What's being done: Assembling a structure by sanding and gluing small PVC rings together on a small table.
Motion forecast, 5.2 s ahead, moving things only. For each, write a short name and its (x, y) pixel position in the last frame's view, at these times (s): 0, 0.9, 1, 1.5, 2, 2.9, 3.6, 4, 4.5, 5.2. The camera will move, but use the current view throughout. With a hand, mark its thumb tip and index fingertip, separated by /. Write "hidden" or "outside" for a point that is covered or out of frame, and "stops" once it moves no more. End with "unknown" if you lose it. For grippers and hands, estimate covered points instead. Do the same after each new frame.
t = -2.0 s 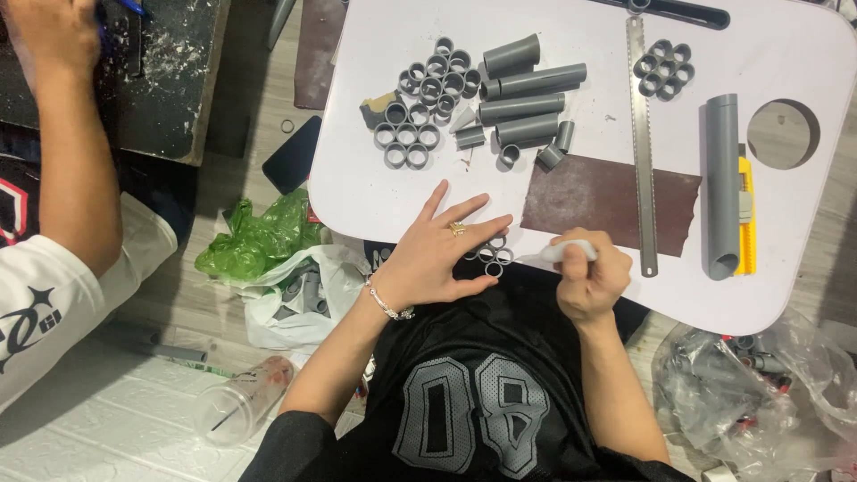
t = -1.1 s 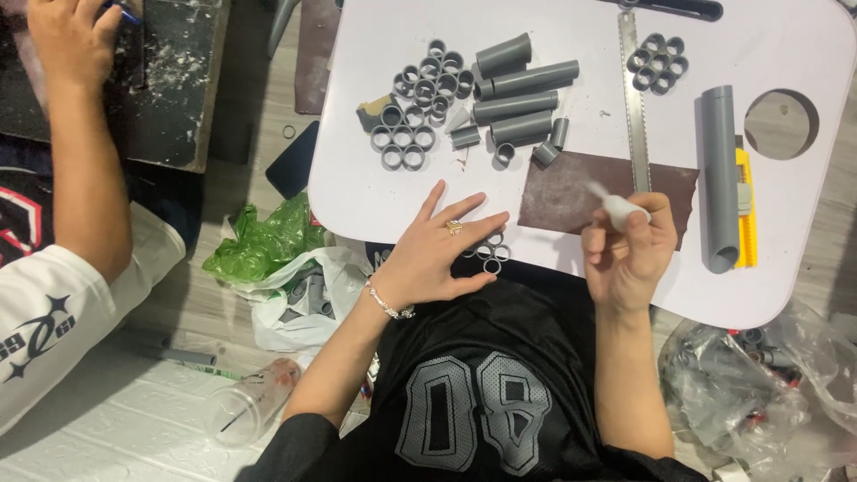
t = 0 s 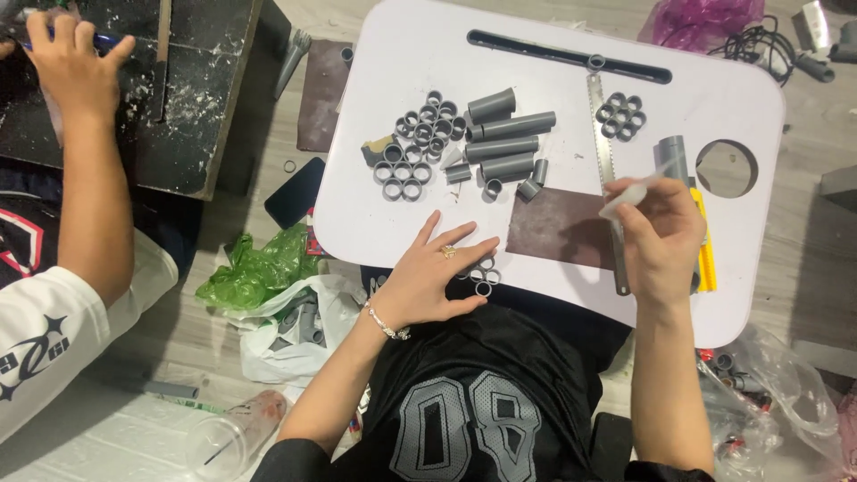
white glue bottle: (632, 195) (659, 49) (659, 53) (661, 54) (669, 44) (675, 44) (632, 43) (622, 46) stops
small glued cluster of gray PVC rings: (482, 274) (482, 267) (481, 267) (481, 268) (481, 265) (482, 264) (481, 267) (483, 267) (470, 224) (550, 233)
left hand: (478, 297)/(496, 240) (477, 292)/(496, 236) (477, 291)/(496, 235) (483, 295)/(495, 233) (483, 293)/(495, 231) (477, 287)/(496, 231) (478, 291)/(497, 234) (478, 290)/(497, 232) (476, 252)/(476, 184) (552, 260)/(583, 194)
right hand: (619, 212)/(640, 186) (650, 63)/(659, 46) (652, 66)/(663, 50) (646, 72)/(657, 52) (659, 56)/(668, 45) (657, 60)/(668, 59) (616, 56)/(626, 54) (616, 61)/(625, 54) (640, 70)/(653, 35) (572, 218)/(552, 232)

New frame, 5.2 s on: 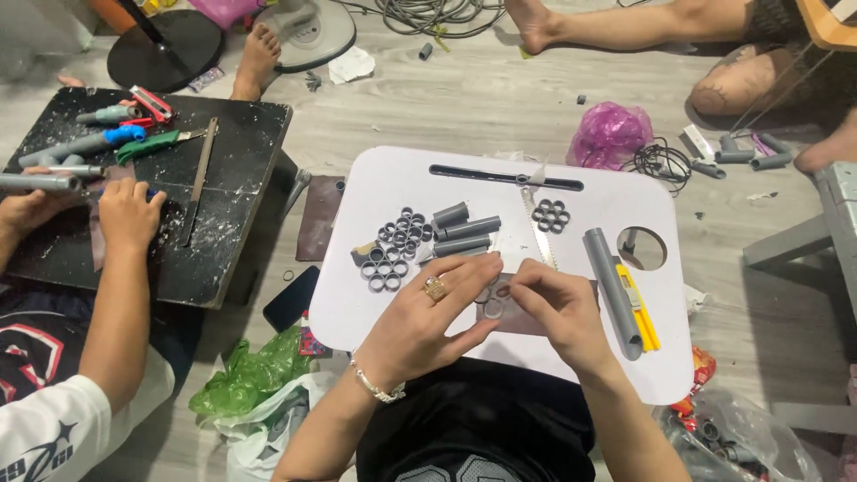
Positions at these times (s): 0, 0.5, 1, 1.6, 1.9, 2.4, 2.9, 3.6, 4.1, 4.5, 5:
small glued cluster of gray PVC rings: (494, 296) (488, 290) (482, 299) (483, 298) (479, 304) (477, 304) (475, 304) (475, 312) (477, 313) (480, 312) (469, 318)
left hand: (497, 314)/(502, 261) (487, 316)/(483, 264) (475, 319)/(470, 274) (462, 302)/(470, 294) (466, 312)/(471, 304) (467, 315)/(467, 314) (465, 311)/(463, 299) (465, 320)/(463, 316) (471, 330)/(469, 322) (473, 334)/(469, 326) (467, 327)/(464, 331)
right hand: (511, 286)/(501, 299) (516, 281)/(509, 303) (511, 292)/(507, 310) (505, 307)/(502, 296) (495, 311)/(492, 309) (499, 311)/(500, 322) (491, 310)/(486, 305) (492, 328)/(489, 321) (498, 326)/(492, 325) (498, 325)/(496, 330) (489, 334)/(489, 327)

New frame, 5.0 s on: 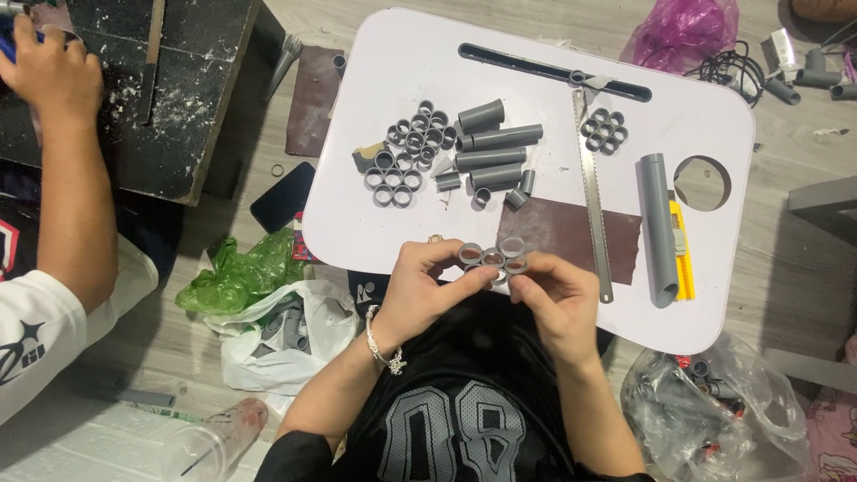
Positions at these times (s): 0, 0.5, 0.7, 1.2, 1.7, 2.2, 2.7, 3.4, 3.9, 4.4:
white glue bottle: (596, 82) (596, 82) (596, 82) (615, 72) (637, 222) (664, 299) (655, 303) (588, 319) stops
small glued cluster of gray PVC rings: (493, 258) (472, 241) (474, 240) (482, 258) (486, 273) (491, 280) (500, 267) (504, 276) stops
left hand: (492, 272)/(487, 276) (474, 256)/(466, 249) (472, 256)/(473, 235) (475, 273)/(488, 243) (473, 276)/(498, 264) (482, 284)/(496, 270) (493, 283)/(497, 251) (499, 287)/(502, 243) stops
right hand: (512, 277)/(512, 268) (634, 118)/(652, 82) (606, 103)/(618, 68) (617, 75)/(623, 69) (629, 246)/(641, 214) (674, 314)/(663, 287) (686, 312)/(683, 289) (605, 320)/(612, 315) (597, 319)/(606, 317) (595, 323)/(605, 319)

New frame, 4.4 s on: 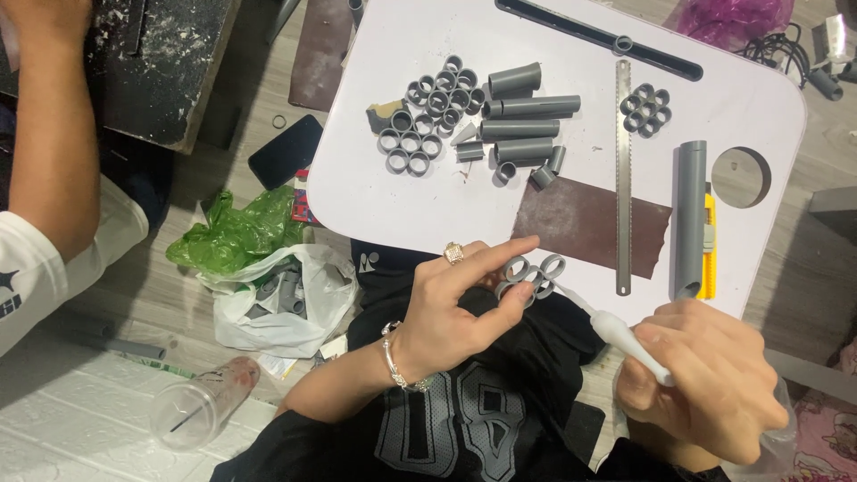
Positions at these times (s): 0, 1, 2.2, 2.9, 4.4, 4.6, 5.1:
white glue bottle: (624, 340) (623, 345) (624, 347) (645, 347) (704, 232) (712, 223) (731, 177)
small glued cluster of gray PVC rings: (532, 277) (529, 282) (532, 283) (529, 280) (477, 243) stops
left hand: (526, 292)/(534, 242) (524, 293)/(533, 242) (524, 294)/(535, 244) (522, 291)/(533, 240) (464, 247)/(474, 214) stops
right hand: (630, 338)/(640, 334) (624, 350)/(641, 339) (624, 350)/(642, 341) (655, 357)/(656, 353) (724, 252)/(733, 227) (732, 239)/(742, 206) (739, 196)/(748, 152)

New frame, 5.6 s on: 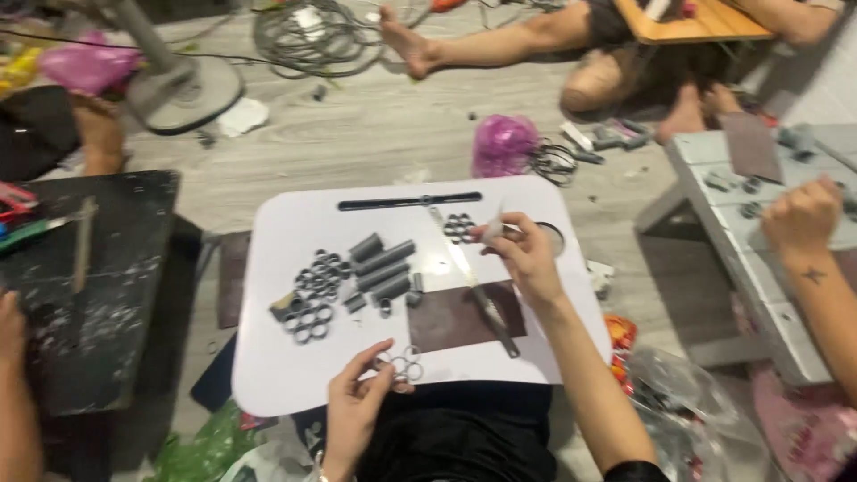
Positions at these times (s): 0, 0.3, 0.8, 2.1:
white glue bottle: (493, 230) (493, 206) (476, 202) (470, 192)
right hand: (493, 242)/(493, 222) (492, 218)/(495, 200) (476, 200)/(478, 191) (473, 203)/(470, 187)

